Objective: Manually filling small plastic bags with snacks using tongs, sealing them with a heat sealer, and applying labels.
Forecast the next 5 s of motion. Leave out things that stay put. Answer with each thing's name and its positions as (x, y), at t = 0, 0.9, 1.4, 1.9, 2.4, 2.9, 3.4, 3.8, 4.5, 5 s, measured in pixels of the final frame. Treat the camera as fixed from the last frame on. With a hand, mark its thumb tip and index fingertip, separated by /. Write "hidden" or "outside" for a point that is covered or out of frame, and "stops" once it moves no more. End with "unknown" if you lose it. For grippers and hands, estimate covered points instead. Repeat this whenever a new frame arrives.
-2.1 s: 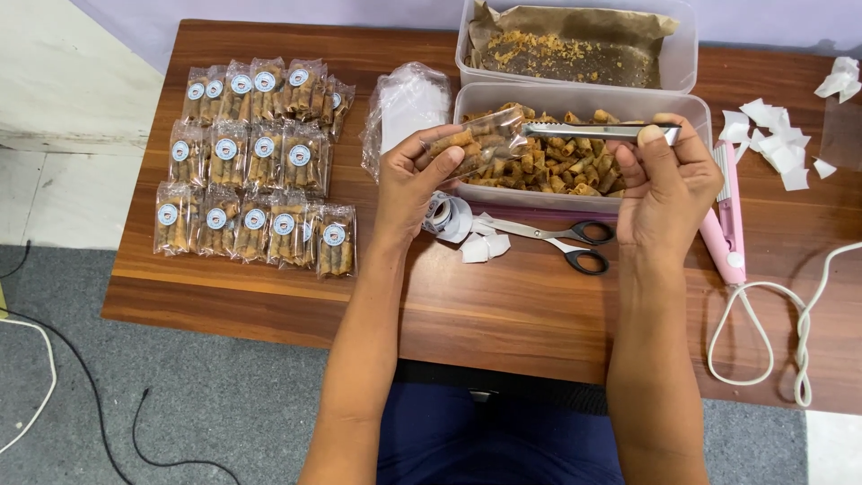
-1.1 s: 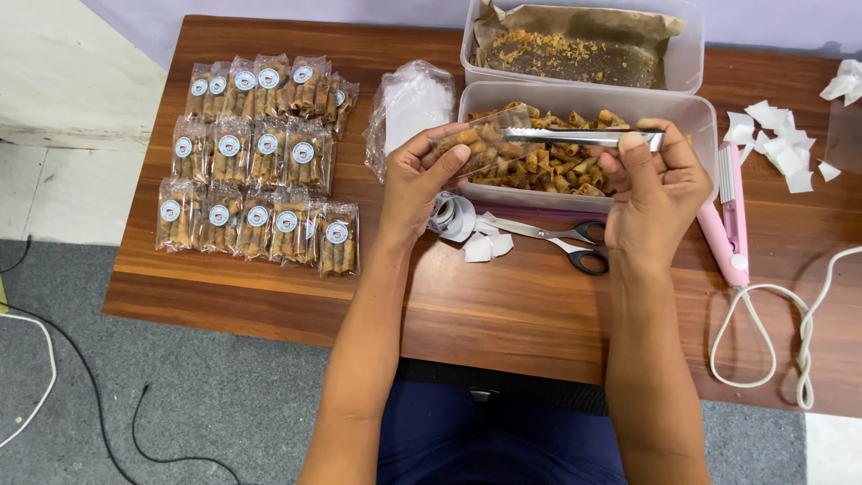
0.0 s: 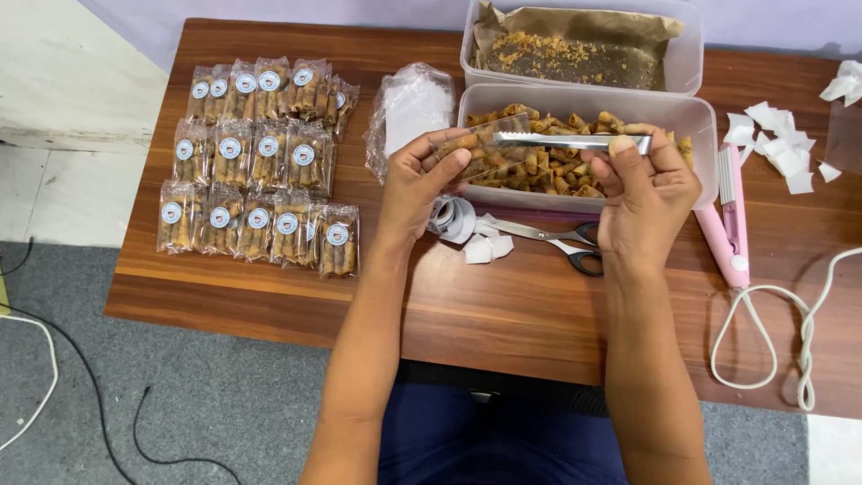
small clear snack bag: (481, 147) (466, 134) (468, 132) (468, 132) (469, 132) (469, 132) (468, 132) (475, 138) (479, 145) (482, 147)
metal tongs: (572, 140) (610, 131) (624, 132) (632, 129) (627, 128) (643, 131) (637, 135) (642, 126) (608, 134) (612, 133)
small fried snack roll: hidden hidden hidden hidden hidden hidden hidden (560, 110) (522, 130) (524, 130)
left hand: (467, 153)/(464, 130) (447, 144)/(440, 121) (450, 145)/(444, 121) (451, 145)/(444, 120) (450, 145)/(445, 120) (450, 146)/(445, 122) (449, 145)/(445, 120) (457, 151)/(452, 126) (463, 157)/(460, 130) (467, 160)/(465, 134)
right hand: (620, 138)/(628, 129) (656, 127)/(667, 124) (651, 131)/(660, 121) (660, 127)/(670, 115) (656, 125)/(669, 114) (673, 130)/(682, 118) (661, 133)/(668, 124) (686, 124)/(695, 119) (655, 128)/(662, 124) (658, 127)/(663, 125)

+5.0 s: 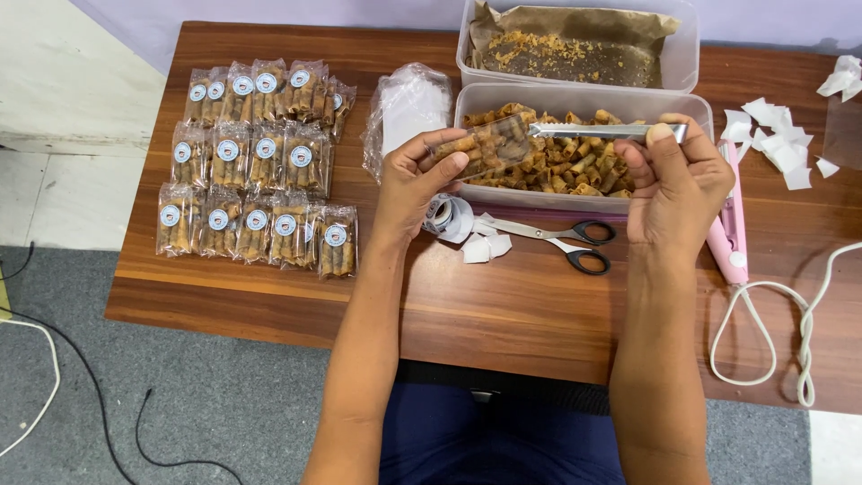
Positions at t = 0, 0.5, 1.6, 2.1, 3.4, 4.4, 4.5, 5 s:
metal tongs: (607, 131) (604, 136) (604, 143) (602, 145) (599, 142) (594, 139) (593, 140) (631, 125)
small fried snack roll: (520, 129) (514, 138) (515, 147) (513, 149) (511, 151) (507, 145) (505, 145) (507, 126)
left hand: (464, 160)/(461, 134) (461, 158)/(459, 133) (465, 161)/(461, 127) (464, 161)/(458, 123) (472, 165)/(467, 131) (476, 175)/(469, 131) (477, 179)/(473, 132) (466, 171)/(463, 130)
right hand: (653, 125)/(659, 122) (651, 125)/(654, 121) (650, 130)/(652, 126) (645, 131)/(648, 127) (642, 131)/(642, 129) (638, 129)/(647, 125) (637, 129)/(644, 125) (675, 127)/(684, 123)

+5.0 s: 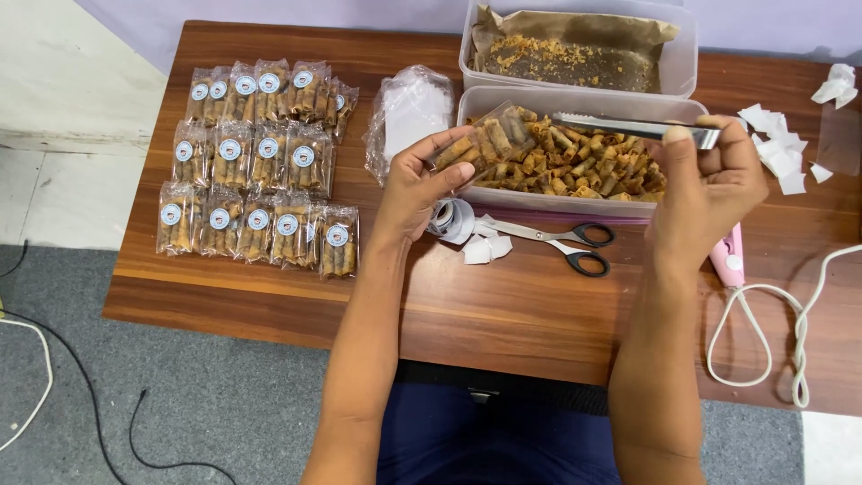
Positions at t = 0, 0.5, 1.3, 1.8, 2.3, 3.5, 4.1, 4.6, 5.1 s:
small clear snack bag: (481, 143) (482, 143) (530, 173) (566, 210) (560, 252) (550, 248) (555, 245) (538, 246) (532, 245)
metal tongs: (633, 128) (609, 140) (574, 156) (587, 155) stops
pink heat sealer: (727, 249) (727, 249) (727, 249) (727, 249) (727, 249) (737, 208) (828, 192) (650, 250) (634, 246)
small fried snack roll: (512, 128) (508, 126) (546, 158) hidden hidden hidden hidden hidden hidden
left hand: (471, 172)/(468, 131) (475, 169)/(471, 132) (533, 199)/(529, 158) (567, 236)/(566, 194) (568, 268)/(566, 241) (558, 267)/(554, 251) (559, 267)/(557, 251) (554, 267)/(555, 245) (550, 261)/(551, 235)
right hand: (677, 131)/(687, 126) (600, 153)/(632, 145) (565, 182)/(590, 170) (575, 207)/(590, 180) (638, 242)/(652, 219) (706, 242)/(769, 220) (786, 239)/(832, 245) (670, 293)/(677, 238) (660, 281)/(668, 228)

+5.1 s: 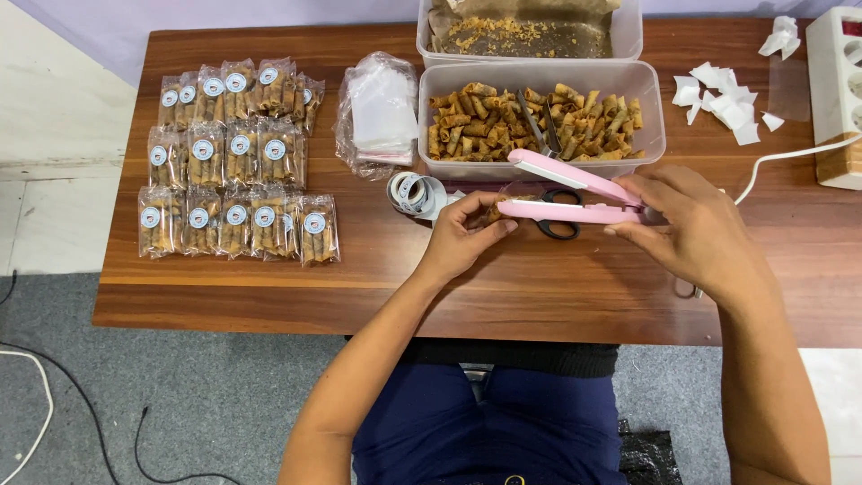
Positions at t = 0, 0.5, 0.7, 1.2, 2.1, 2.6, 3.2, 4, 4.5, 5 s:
small clear snack bag: (496, 212) (505, 204) (506, 204) (506, 204) (498, 208) (498, 212) (503, 214) (512, 214) stops
pink heat sealer: (582, 195) (584, 177) (586, 176) (586, 178) (585, 199) (577, 201) (570, 198) (570, 195) stops
right hand: (614, 230)/(616, 179) (613, 215)/(610, 184) (615, 215)/(614, 186) (617, 213)/(614, 188) (621, 241)/(613, 181) (613, 246)/(606, 184) (609, 233)/(598, 185) (606, 225)/(595, 188) (606, 223)/(593, 186) (605, 219)/(592, 179)

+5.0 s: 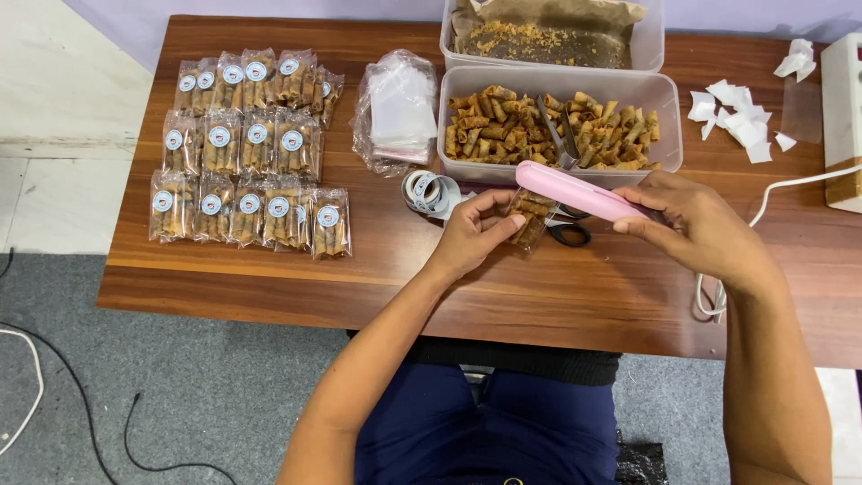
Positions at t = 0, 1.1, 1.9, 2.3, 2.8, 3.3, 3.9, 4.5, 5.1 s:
pink heat sealer: (589, 195) (588, 196) (593, 191) (602, 186) (591, 198) (589, 201) (585, 200) (583, 204) (688, 153)
right hand: (623, 227)/(611, 187) (620, 224)/(603, 191) (625, 229)/(611, 185) (634, 227)/(621, 183) (627, 227)/(610, 190) (628, 230)/(613, 192) (619, 231)/(606, 195) (619, 233)/(604, 197) (706, 209)/(717, 163)

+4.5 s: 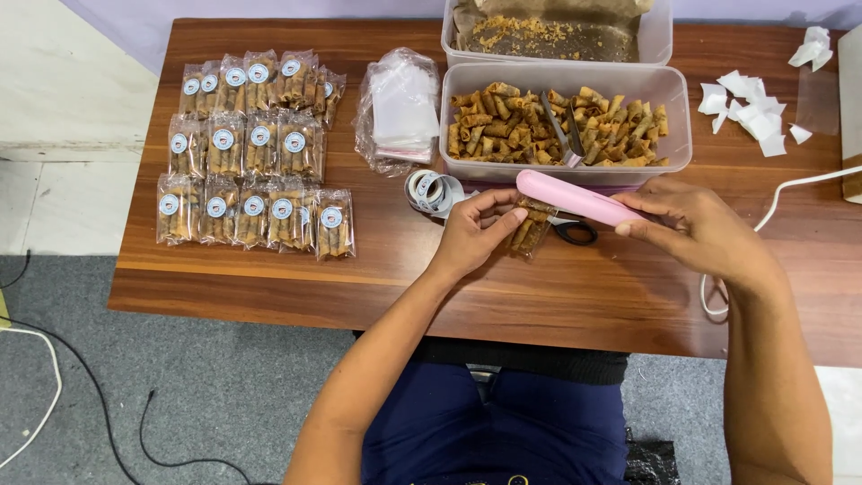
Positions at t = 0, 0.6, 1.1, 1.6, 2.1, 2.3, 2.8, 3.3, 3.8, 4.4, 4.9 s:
small clear snack bag: (531, 225) (531, 218) (530, 214) (523, 210) (517, 214) (516, 212) (522, 225) (524, 241) (521, 236) (506, 248) (506, 248)
pink heat sealer: (587, 202) (696, 148) (716, 158) (701, 160) (698, 173) stops
black-handled scissors: (556, 221) (556, 221) (556, 221) (556, 221) (557, 222) (561, 227) (613, 238) (620, 235) (616, 237) (571, 216) (545, 180)
white backing paper scrap: hidden hidden hidden hidden hidden hidden (540, 190) (529, 305) (529, 305) (572, 282) (557, 290)
white backing paper scrap: hidden hidden hidden hidden hidden hidden (549, 195) (547, 292) (547, 292) (583, 276) (566, 284)
left hand: (522, 215)/(525, 193) (519, 213)/(525, 192) (516, 208)/(519, 187) (511, 205)/(512, 186) (507, 198)/(505, 182) (505, 198)/(504, 182) (509, 214)/(512, 198) (518, 227)/(518, 220) (511, 225)/(495, 219) (576, 286)/(583, 257) (429, 205)/(405, 186)
right hand: (625, 232)/(610, 195) (715, 206)/(727, 158) (709, 189)/(745, 199) (675, 194)/(722, 190) (584, 233)/(581, 205) (586, 245)/(586, 208) (659, 267)/(620, 233) (658, 262)/(624, 225) (650, 261)/(615, 225) (602, 250)/(595, 226) (546, 228)/(540, 216)

